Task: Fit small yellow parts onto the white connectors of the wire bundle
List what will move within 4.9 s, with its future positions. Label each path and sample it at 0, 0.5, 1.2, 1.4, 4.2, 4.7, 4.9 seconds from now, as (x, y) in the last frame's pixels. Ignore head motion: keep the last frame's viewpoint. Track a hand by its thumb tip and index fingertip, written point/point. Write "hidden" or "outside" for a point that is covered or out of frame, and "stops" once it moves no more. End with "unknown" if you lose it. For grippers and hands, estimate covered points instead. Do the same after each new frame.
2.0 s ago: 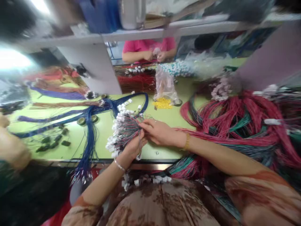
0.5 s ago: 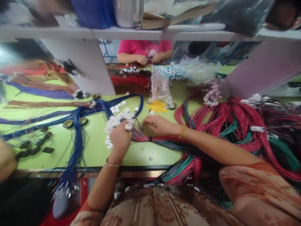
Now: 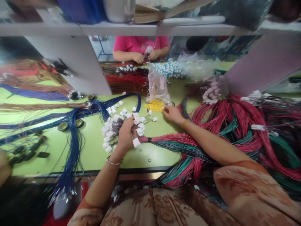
red, green and black wire bundle with white connectors: (120, 127) (117, 129) (118, 130) (118, 130) (120, 130) (117, 134) (116, 133)
left hand: (137, 129)/(138, 126) (133, 126)/(131, 123) unknown
right hand: (163, 113)/(163, 113) (160, 108)/(162, 107) (140, 123)/(142, 121) (141, 123)/(143, 121) (132, 121)/(138, 125) (137, 131)/(144, 136) (133, 146)/(136, 147)

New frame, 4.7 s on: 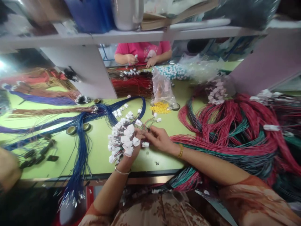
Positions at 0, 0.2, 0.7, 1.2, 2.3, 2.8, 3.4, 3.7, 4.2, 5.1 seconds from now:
red, green and black wire bundle with white connectors: (125, 136) (123, 135) (126, 135) (125, 134) (129, 137) (132, 138) (130, 135) (130, 136) (126, 135) (126, 134)
left hand: (143, 131)/(140, 134) (141, 128)/(139, 127) (148, 138)/(146, 129) (147, 137)/(145, 132) (152, 146)/(146, 132) (149, 138)/(147, 131) (150, 140)/(145, 133) (154, 143)/(145, 138) (142, 134)/(145, 128) (145, 133)/(144, 131)
right hand: (144, 133)/(151, 138) (141, 149)/(143, 150) (167, 115)/(166, 115) (163, 111)/(164, 111) (151, 137)/(152, 134) (155, 137)/(154, 136) (155, 133)/(149, 130) (167, 113)/(164, 114) (165, 112)/(163, 112) (166, 110)/(164, 109)

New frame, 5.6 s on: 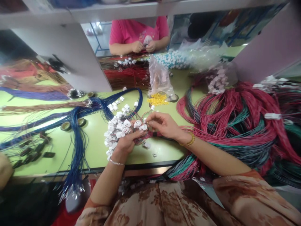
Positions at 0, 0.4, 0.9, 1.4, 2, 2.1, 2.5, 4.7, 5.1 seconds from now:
left hand: (144, 131)/(141, 126) (145, 131)/(140, 127) (145, 131)/(138, 128) (144, 131)/(137, 129) (143, 125)/(136, 125) (143, 125)/(139, 124) (147, 128)/(144, 126) (158, 137)/(152, 132) (155, 135)/(150, 131)
right hand: (147, 123)/(147, 123) (147, 125)/(148, 125) (147, 126)/(149, 123) (143, 137)/(136, 136) (165, 140)/(162, 144) (175, 145)/(171, 149) (186, 154)/(189, 154) (183, 148)/(184, 151) (189, 149)/(186, 151)

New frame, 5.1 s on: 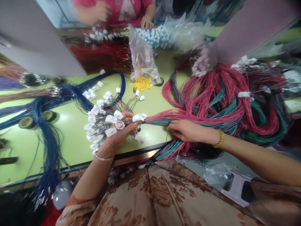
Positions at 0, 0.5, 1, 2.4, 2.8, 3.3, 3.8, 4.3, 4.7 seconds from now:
left hand: (139, 122)/(135, 119) (140, 122)/(135, 118) (136, 120)/(132, 116) (133, 121)/(128, 118) (133, 119)/(127, 118) (133, 118)/(129, 114) (133, 118)/(133, 121) (140, 137)/(143, 124) (138, 125)/(137, 125)
right hand: (174, 132)/(171, 134) (176, 131)/(174, 132) (163, 120)/(163, 121) (135, 114)/(134, 116) (137, 114)/(134, 111) (130, 113)/(130, 106) unknown

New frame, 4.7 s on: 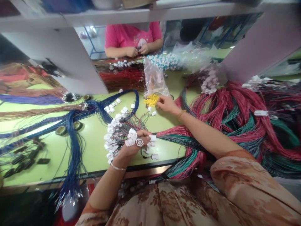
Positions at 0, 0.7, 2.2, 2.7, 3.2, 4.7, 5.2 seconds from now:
left hand: (151, 139)/(150, 138) (138, 126)/(138, 130) (139, 125)/(136, 130) unknown
right hand: (157, 104)/(156, 104) (151, 127)/(148, 128) (145, 139)/(137, 133) (157, 107)/(155, 108) (151, 106)/(153, 106) (146, 131)/(141, 132) (147, 122)/(142, 121)

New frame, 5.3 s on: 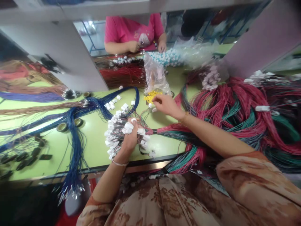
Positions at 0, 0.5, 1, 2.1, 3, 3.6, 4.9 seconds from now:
left hand: (136, 119)/(139, 122) (145, 123)/(146, 122) (148, 126)/(147, 127) (153, 132)/(151, 132) (149, 128)/(145, 125) (145, 127)/(142, 123) (139, 120)/(140, 124)
right hand: (155, 106)/(151, 107) (155, 102)/(154, 104) (157, 103)/(154, 104) (154, 104)/(152, 105) (148, 109)/(147, 108) (147, 121)/(144, 123) (154, 116)/(150, 117)

